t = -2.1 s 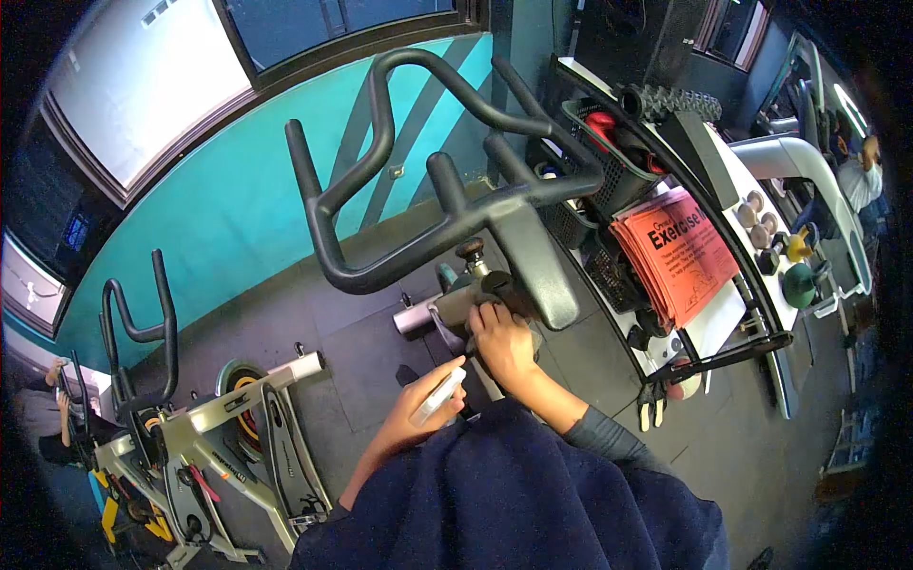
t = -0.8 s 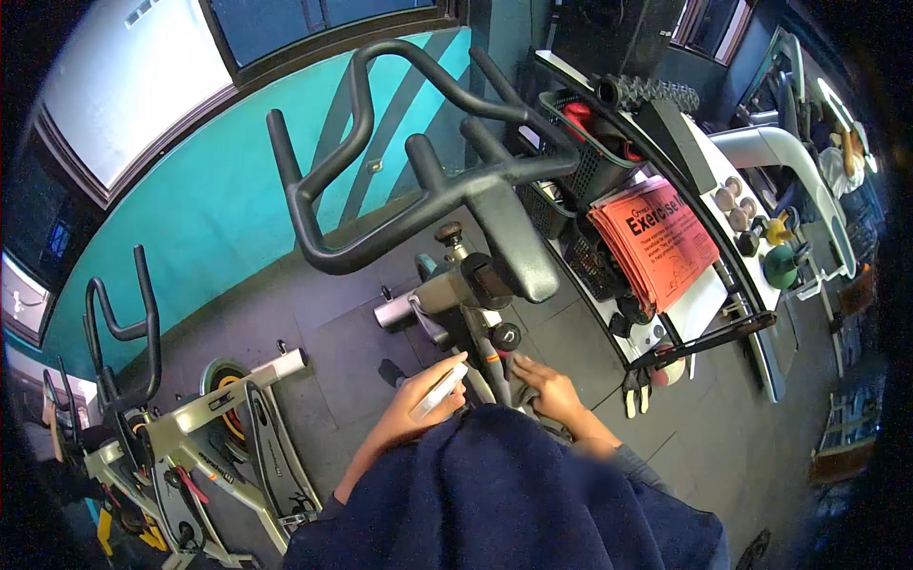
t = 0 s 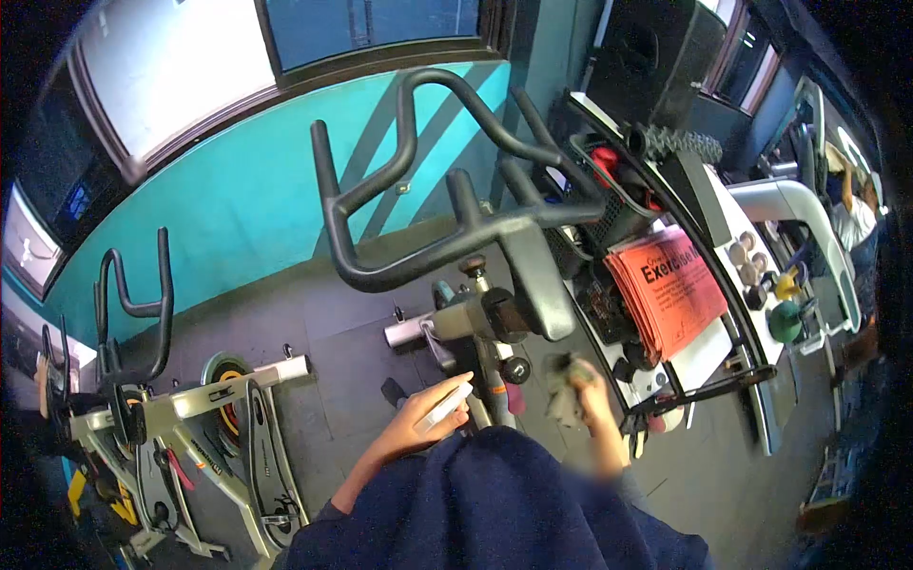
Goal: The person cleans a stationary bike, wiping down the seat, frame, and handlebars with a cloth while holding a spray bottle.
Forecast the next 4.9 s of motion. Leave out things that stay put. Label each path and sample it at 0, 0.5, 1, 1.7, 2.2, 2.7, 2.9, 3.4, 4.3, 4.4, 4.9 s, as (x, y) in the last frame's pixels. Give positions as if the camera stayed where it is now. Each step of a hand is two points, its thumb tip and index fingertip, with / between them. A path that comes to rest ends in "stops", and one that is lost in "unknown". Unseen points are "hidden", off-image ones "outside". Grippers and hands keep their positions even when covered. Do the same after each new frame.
clear spray bottle with white trigger: (444, 409) (427, 404) (431, 397) (408, 400) (355, 371) (314, 358) (309, 351) (315, 354) (310, 349) (306, 348) (296, 335)
olive-grey cleaning cloth: (566, 395) (524, 269) (495, 237) (498, 242) (471, 220) (398, 265) (398, 265) (393, 260) (308, 79) (305, 144) (323, 137)
left hand: (468, 415)/(468, 375) (452, 407)/(448, 369) (456, 402)/(455, 362) (433, 404)/(431, 365) (377, 376)/(380, 338) (330, 355)/(337, 324) (325, 347)/(332, 318) (332, 356)/(337, 322) (326, 349)/(331, 317) (321, 348)/(326, 316) (311, 334)/(311, 304)
right hand: (574, 374)/(571, 357) (527, 330)/(531, 246) (490, 270)/(482, 210) (517, 264)/(500, 209) (409, 244)/(423, 233) (347, 272)/(356, 254) (345, 254)/(354, 245) (342, 260)/(354, 230) (282, 112)/(315, 75) (287, 162)/(311, 123) (316, 158)/(315, 127)

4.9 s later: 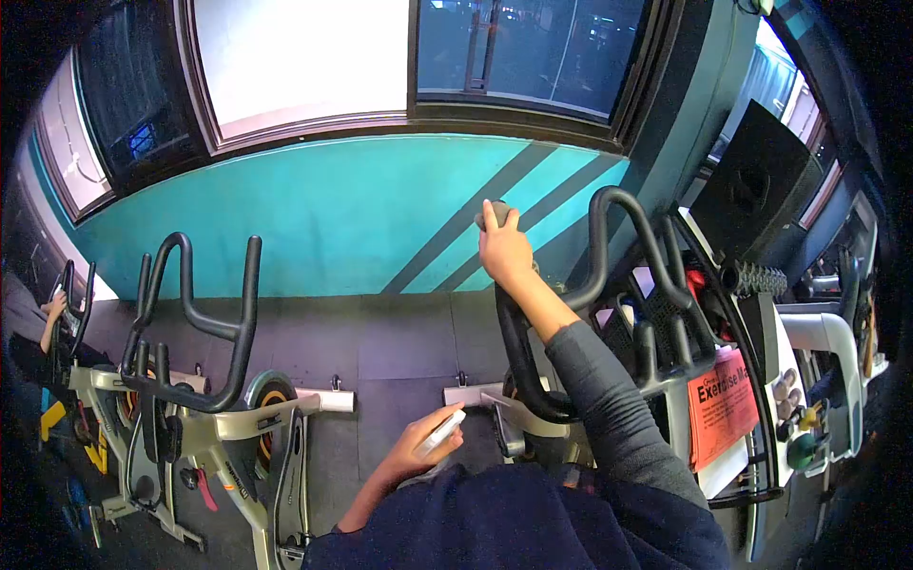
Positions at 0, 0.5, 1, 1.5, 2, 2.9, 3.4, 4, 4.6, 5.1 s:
clear spray bottle with white trigger: (439, 435) (439, 459) (455, 475) (446, 473) (470, 466) (473, 464) (476, 456) (479, 455) (445, 478) (458, 462)
olive-grey cleaning cloth: (495, 217) (495, 222) (503, 259) (528, 329) (540, 379) (535, 368) (665, 340) (531, 286) (557, 300) (551, 380)
left hand: (462, 439)/(461, 406) (462, 464)/(462, 428) (477, 481)/(481, 445) (471, 479)/(473, 441) (493, 473)/(498, 439) (497, 470)/(502, 437) (501, 462)/(504, 427) (503, 462)/(507, 428) (470, 481)/(466, 444) (485, 470)/(483, 422)
right hand: (481, 237)/(488, 201) (485, 240)/(486, 204) (490, 291)/(481, 262) (498, 351)/(498, 322) (524, 413)/(518, 378) (521, 387)/(509, 353) (674, 356)/(692, 307) (513, 294)/(526, 287) (512, 311)/(520, 301) (567, 384)/(566, 368)

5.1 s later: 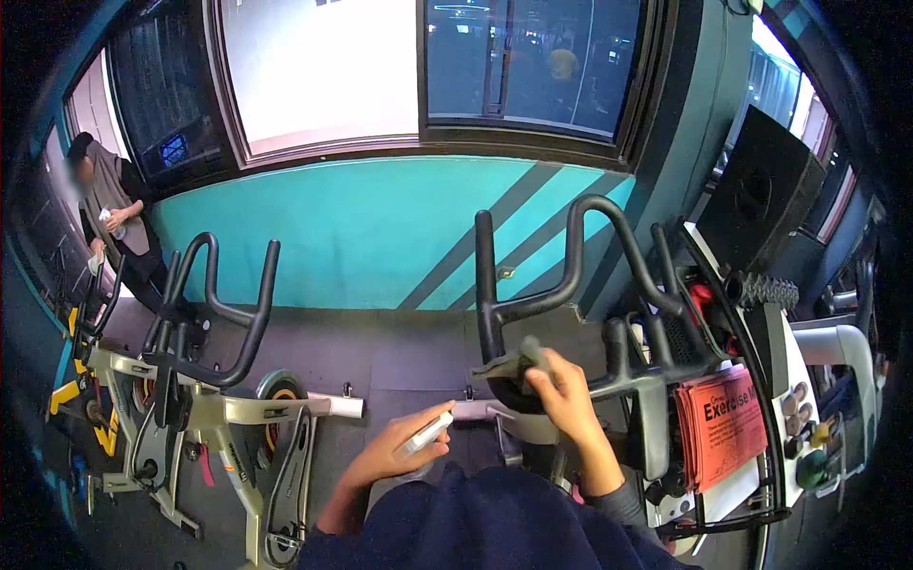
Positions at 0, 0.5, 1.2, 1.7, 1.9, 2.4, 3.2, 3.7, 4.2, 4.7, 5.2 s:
clear spray bottle with white trigger: (424, 437) (470, 366) (565, 340) (512, 365) (485, 379) (452, 443) (457, 419) (461, 370) (486, 367) stops
olive-grey cleaning cloth: (514, 366) (544, 358) (536, 407) (539, 377) (524, 363) (565, 421) (585, 301) (625, 271) (600, 288) (602, 295) (633, 269)
left hand: (448, 448)/(451, 403) (468, 365)/(454, 260) (595, 366)/(597, 272) (546, 378)/(542, 309) (518, 381)/(502, 315) (473, 447)/(468, 406) (477, 425)/(477, 390) (478, 379)/(481, 347) (503, 377)/(504, 348) (504, 377)/(507, 345) (501, 372)/(505, 340)
right hand: (527, 370)/(530, 357) (606, 320)/(547, 307) (538, 336)/(515, 329) (530, 344)/(507, 337) (533, 340)/(509, 336) (571, 450)/(571, 385) (598, 286)/(584, 266) (667, 263)/(644, 246) (624, 282)/(618, 259) (625, 282)/(619, 257) (652, 266)/(647, 253)

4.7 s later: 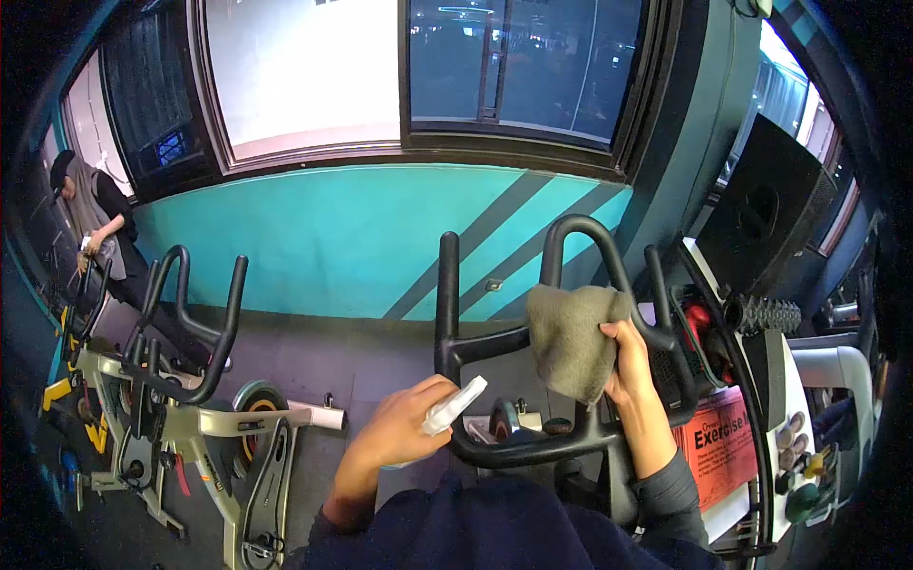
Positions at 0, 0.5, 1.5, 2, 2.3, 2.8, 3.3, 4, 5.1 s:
clear spray bottle with white trigger: (439, 418) (431, 415) (432, 374) (428, 361) (442, 335) (498, 378) (501, 379) (500, 376) (491, 381)
olive-grey cleaning cloth: (575, 339) (615, 307) (611, 307) (609, 309) (609, 310) (613, 311) (625, 313) (614, 318) hidden
left hand: (451, 431)/(456, 396) (446, 427)/(452, 391) (449, 383)/(475, 340) (446, 367)/(466, 313) (477, 343)/(474, 283) (521, 370)/(523, 324) (513, 373)/(523, 334) (517, 378)/(520, 341) (518, 369)/(525, 355)
right hand: (603, 326)/(600, 294) (638, 305)/(634, 288) (639, 301)/(634, 287) (636, 302)/(633, 289) (637, 302)/(633, 289) (647, 302)/(640, 291) (660, 303)/(642, 292) (651, 305)/(634, 295) unknown

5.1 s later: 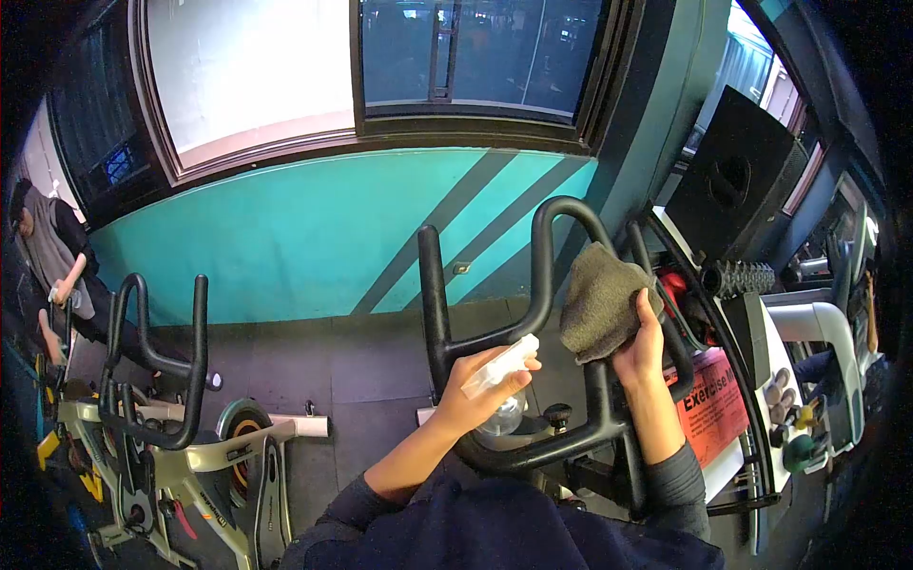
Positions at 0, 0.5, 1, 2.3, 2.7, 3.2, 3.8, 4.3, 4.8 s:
olive-grey cleaning cloth: hidden (604, 302) hidden (606, 301) (614, 300) (623, 299) (536, 278) (529, 281) (538, 221)
left hand: (529, 372)/(530, 355) (529, 369)/(529, 356) (525, 354)/(513, 326) (519, 349)/(504, 325) (521, 351)/(504, 325) (520, 356)/(506, 317) (517, 358)/(505, 327) (518, 364)/(510, 333) (514, 361)/(503, 331)

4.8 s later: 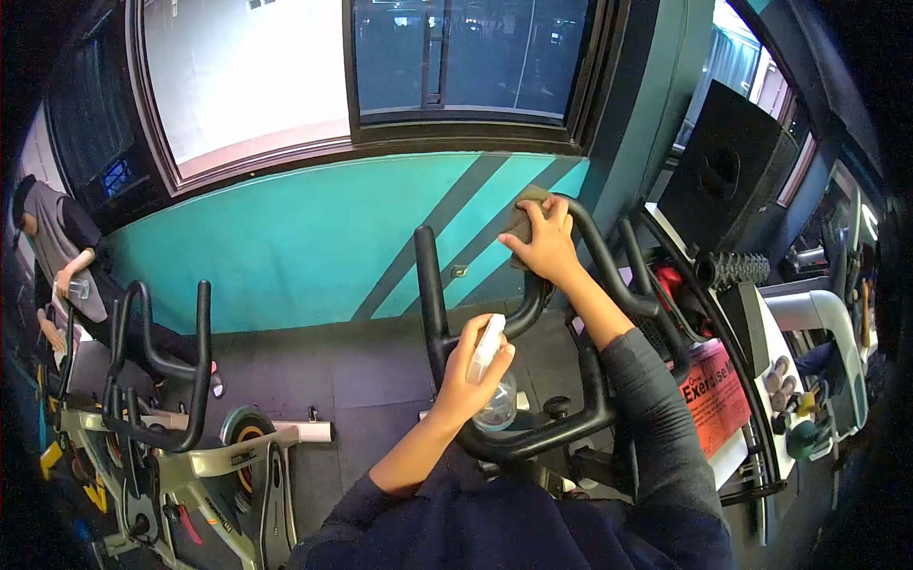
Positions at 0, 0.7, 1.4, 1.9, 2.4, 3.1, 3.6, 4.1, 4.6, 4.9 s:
clear spray bottle with white trigger: (491, 376) (493, 376) (494, 381) (494, 379) (494, 379) (393, 456) (434, 445) (449, 439) (452, 441) (442, 443)
olive-grey cleaning cloth: (529, 217) (525, 276) (589, 166) (542, 191) (534, 244) (533, 299) (443, 355) (419, 229) (423, 260) (429, 296)
left hand: (511, 349)/(499, 321) (513, 352)/(505, 322) (518, 357)/(509, 329) (520, 356)/(512, 329) (519, 355)/(511, 328) (405, 452)/(381, 392) (457, 438)/(450, 406) (479, 443)/(456, 401) (487, 453)/(454, 400) (477, 447)/(447, 405)
right hand: (507, 241)/(521, 204) (519, 306)/(531, 264) (577, 173)/(593, 162) (543, 193)/(549, 191) (528, 265)/(524, 241) (506, 340)/(517, 315) (450, 352)/(430, 327) (409, 248)/(404, 230) (419, 291)/(419, 274) (422, 336)/(427, 329)

